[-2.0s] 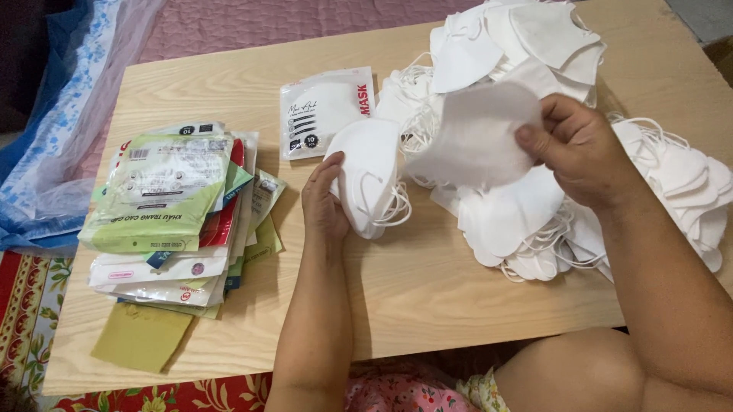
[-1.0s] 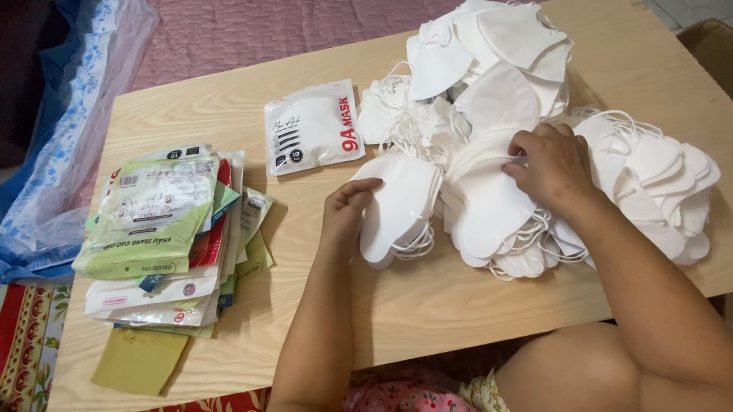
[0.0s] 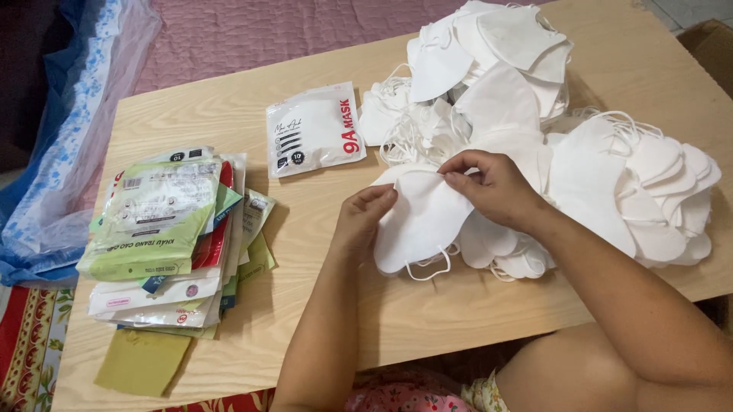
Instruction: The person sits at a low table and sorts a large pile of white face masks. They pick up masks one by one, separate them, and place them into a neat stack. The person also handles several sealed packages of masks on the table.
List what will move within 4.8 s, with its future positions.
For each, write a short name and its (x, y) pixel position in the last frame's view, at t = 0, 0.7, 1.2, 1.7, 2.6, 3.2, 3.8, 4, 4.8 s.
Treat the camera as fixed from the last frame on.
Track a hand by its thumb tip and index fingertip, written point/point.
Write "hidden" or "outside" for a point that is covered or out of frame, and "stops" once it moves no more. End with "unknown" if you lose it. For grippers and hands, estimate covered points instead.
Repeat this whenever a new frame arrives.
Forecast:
stack of white face masks: (401, 212) (398, 204) (393, 205) (406, 223) (399, 222) (408, 232) (405, 223) stops
white face mask: hidden (489, 189) (471, 153) (413, 215) hidden hidden hidden hidden hidden
white face mask: hidden hidden hidden hidden (490, 176) (417, 232) hidden hidden hidden
left hand: (396, 193)/(395, 188) (376, 186)/(367, 178) (377, 187)/(382, 181) (384, 196)/(383, 190) (375, 196)/(375, 183) (395, 198)/(394, 192) (378, 199)/(383, 186) stops
right hand: (450, 178)/(443, 172) (502, 172)/(509, 158) (505, 131)/(524, 115) (445, 181)/(438, 159) (517, 155)/(520, 140) (431, 203)/(430, 173) (485, 172)/(485, 143) (485, 171)/(484, 153) (485, 163)/(483, 160)

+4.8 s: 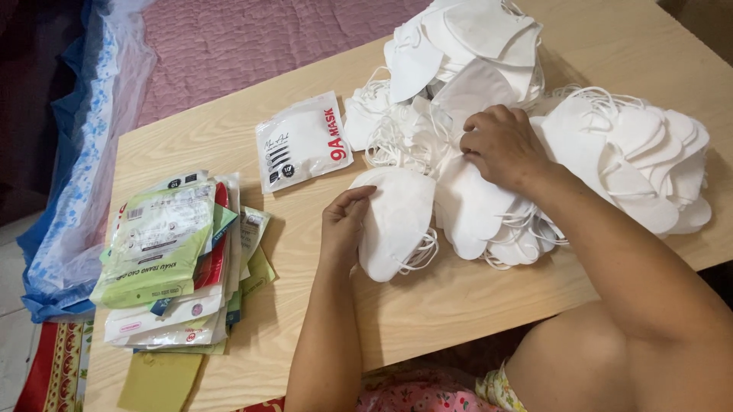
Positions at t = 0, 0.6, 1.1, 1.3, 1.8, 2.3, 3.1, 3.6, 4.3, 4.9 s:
stack of white face masks: (396, 221) (395, 219) (395, 220) (394, 219) (394, 223) (397, 218) (396, 219) (392, 222) (387, 229) (388, 203)
white face mask: (473, 203) (473, 203) (472, 195) (478, 182) (412, 227) hidden hidden hidden hidden hidden
white face mask: hidden hidden hidden hidden hidden (479, 193) (477, 189) (453, 175) hidden hidden
left hand: (367, 202)/(371, 190) (363, 202)/(369, 190) (364, 202)/(369, 190) (363, 202)/(368, 190) (372, 194)/(379, 187) (370, 209)/(374, 190) (372, 213)/(379, 199) (363, 189)/(375, 192) (370, 201)/(372, 187) (390, 234)/(366, 186)
right hand: (468, 153)/(466, 151) (470, 163)/(462, 145) (476, 160)/(473, 154) (490, 146)/(490, 139) (413, 193)/(411, 178) (495, 165)/(496, 139) (494, 164)/(493, 157) (478, 157)/(476, 125) (418, 208)/(400, 189) (422, 231)/(417, 173)

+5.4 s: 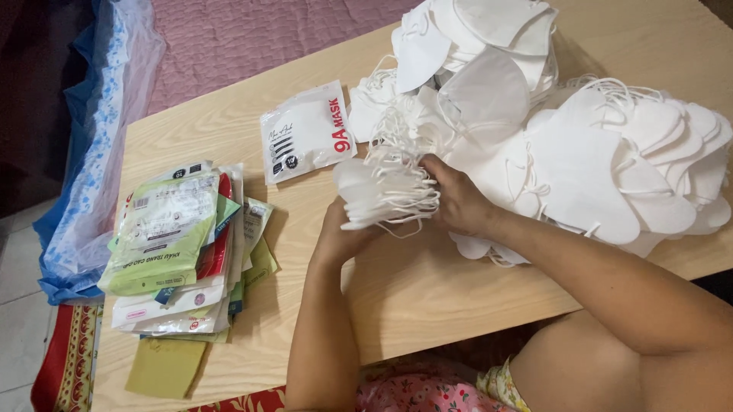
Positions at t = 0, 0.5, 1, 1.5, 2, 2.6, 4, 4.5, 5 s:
left hand: (393, 226)/(377, 186) (371, 172)/(377, 168) (370, 175)/(392, 171) (365, 176)/(388, 169) (359, 178)/(384, 167) (361, 180)/(386, 167) (362, 178)/(387, 166) (362, 180)/(386, 167) (357, 178)/(381, 169)
right hand: (413, 206)/(411, 173) (419, 198)/(416, 139) (421, 210)/(412, 170) (418, 206)/(424, 163) (413, 205)/(406, 188) (415, 212)/(409, 180) stops

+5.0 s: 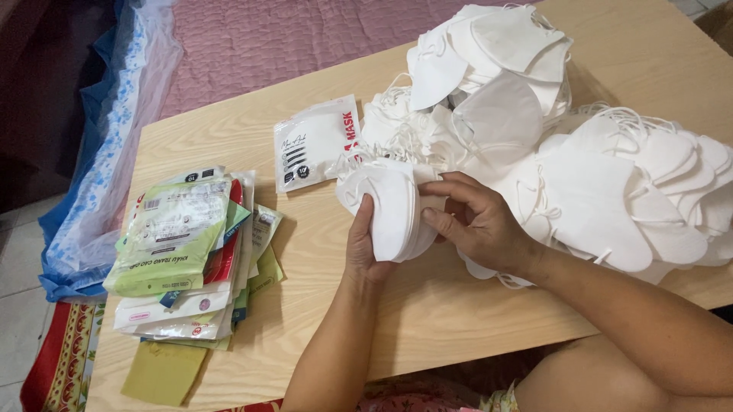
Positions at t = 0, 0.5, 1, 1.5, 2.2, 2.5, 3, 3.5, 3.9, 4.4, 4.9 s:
stack of white face masks: (389, 206) (389, 206) (393, 205) (392, 205) (394, 205) (397, 205) (394, 205) (398, 206) (421, 196) (443, 228) (452, 227)
left hand: (369, 192)/(393, 185) (371, 192)/(398, 187) (371, 192)/(399, 184) (373, 192)/(400, 184) (376, 193)/(400, 184) (377, 191)/(406, 181) (378, 192)/(402, 183) (382, 191)/(401, 183) (407, 211)/(401, 223) (328, 195)/(330, 188) (209, 264)/(162, 251)
right hand: (429, 217)/(420, 193) (423, 220)/(417, 190) (427, 215)/(422, 170) (424, 222)/(417, 194) (425, 222)/(418, 189) (430, 211)/(424, 168) (431, 213)/(419, 186) (433, 211)/(428, 170) (452, 197)/(454, 165) (476, 217)/(453, 193) (482, 219)/(457, 199)

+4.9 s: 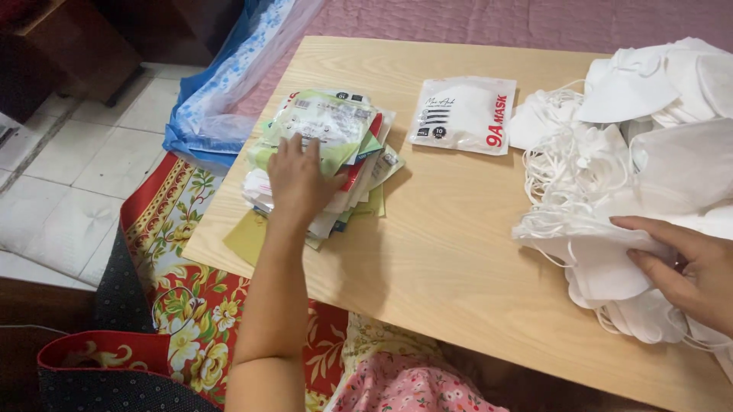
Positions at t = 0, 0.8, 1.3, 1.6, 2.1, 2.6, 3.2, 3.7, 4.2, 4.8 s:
stack of white face masks: (596, 250) (653, 229) (693, 219) (630, 227) (544, 244) (572, 261) (553, 265) (542, 243) hidden hidden
green and clear mask pouch: (317, 134) (448, 190) (467, 208) (452, 205) (450, 220) (458, 215) (509, 212) (514, 214) (524, 261) (546, 263)
left hand: (347, 174)/(316, 144) (495, 229)/(513, 223) (509, 253)/(487, 239) (491, 236)/(487, 229) (502, 242)/(496, 244) (508, 234)/(507, 231) (535, 247)/(544, 236) (543, 250)/(552, 237) (556, 264)/(561, 217) (538, 240)/(521, 224)
right hand: (638, 257)/(619, 225) (698, 242)/(703, 199) outside (682, 246)/(685, 210) (581, 258)/(583, 234) (614, 267)/(611, 241) (569, 267)/(568, 239) (553, 266)/(556, 249) (552, 278)/(547, 266) (588, 246)/(592, 222)

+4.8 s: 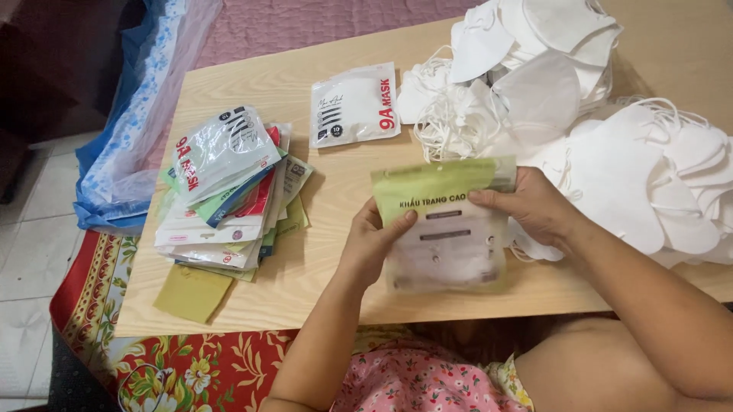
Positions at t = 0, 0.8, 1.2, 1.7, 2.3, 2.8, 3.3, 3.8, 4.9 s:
green and clear mask pouch: (443, 224) (339, 95) (361, 107) stops
white face mask: hidden hidden hidden (503, 187) (506, 190) (505, 109) (467, 189) (473, 201) (412, 189)
left hand: (419, 210)/(405, 199) (328, 113)/(312, 100) (349, 110)/(307, 80) (452, 174)/(450, 161) (445, 181)/(448, 176) (438, 170)/(443, 170) (417, 165)/(432, 170) (417, 163)/(431, 174) (393, 164)/(397, 154)
right hand: (465, 200)/(465, 176) (512, 161)/(504, 149) (536, 165)/(531, 159) (522, 182)/(536, 152) (520, 148)/(522, 146) (552, 94)/(557, 92) (499, 148)/(494, 144) (504, 156)/(501, 148) (529, 131)/(532, 126)

